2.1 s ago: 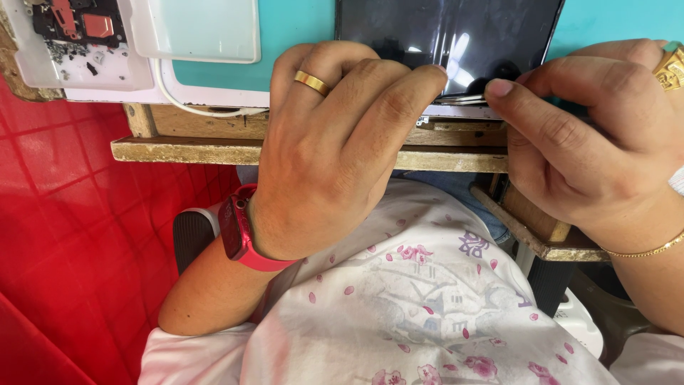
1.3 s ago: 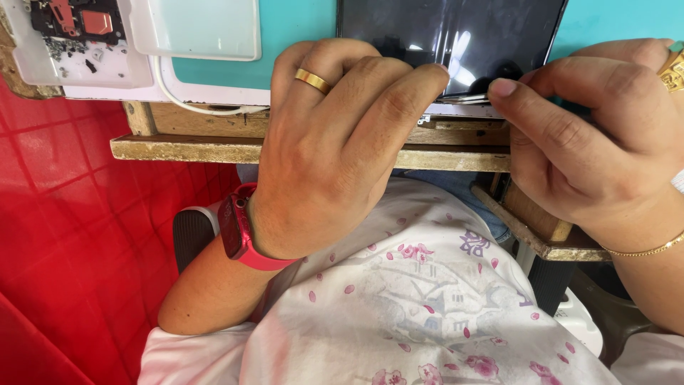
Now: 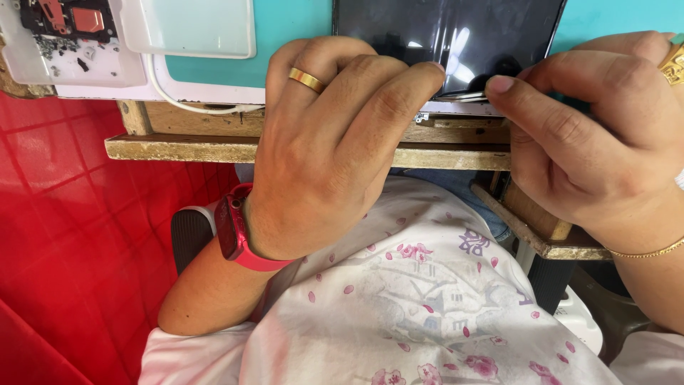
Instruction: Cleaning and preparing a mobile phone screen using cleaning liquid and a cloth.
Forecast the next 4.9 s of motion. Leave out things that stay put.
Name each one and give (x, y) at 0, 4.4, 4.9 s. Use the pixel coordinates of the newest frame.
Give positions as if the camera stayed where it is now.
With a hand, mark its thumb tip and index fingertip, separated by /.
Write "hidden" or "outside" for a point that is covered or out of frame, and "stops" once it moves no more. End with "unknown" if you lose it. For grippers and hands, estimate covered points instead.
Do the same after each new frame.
black foldable phone: (445, 36) (451, 52) (453, 52)
left hand: (399, 77)/(433, 74) (437, 88)/(346, 8) (436, 93)/(356, 0)

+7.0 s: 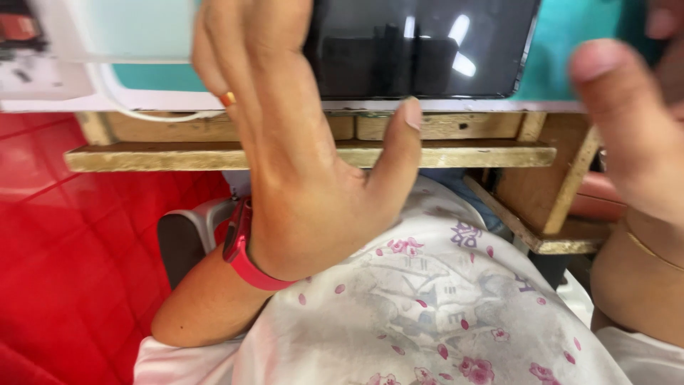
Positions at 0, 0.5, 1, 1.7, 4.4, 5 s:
metal curved tweezers: hidden (539, 62) hidden hidden hidden outside
black foldable phone: (419, 38) (397, 50) (397, 50) (398, 60) (453, 24) (381, 21)
left hand: (405, 98)/outside (265, 123)/(276, 105) (306, 101)/(288, 84) (301, 103)/(278, 78) (276, 129)/(274, 99) (295, 121)/(285, 88)

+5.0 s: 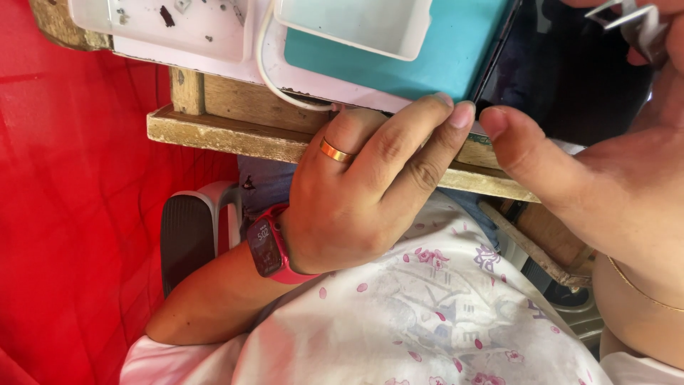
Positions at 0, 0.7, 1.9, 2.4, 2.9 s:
metal curved tweezers: (639, 19) outside (574, 161) (606, 113) outside
black foldable phone: (572, 62) (574, 49) outside outside outside
right hand: (489, 106)/(609, 14) (502, 88)/(624, 45) (561, 100)/(531, 104) (605, 23)/(560, 57) outside

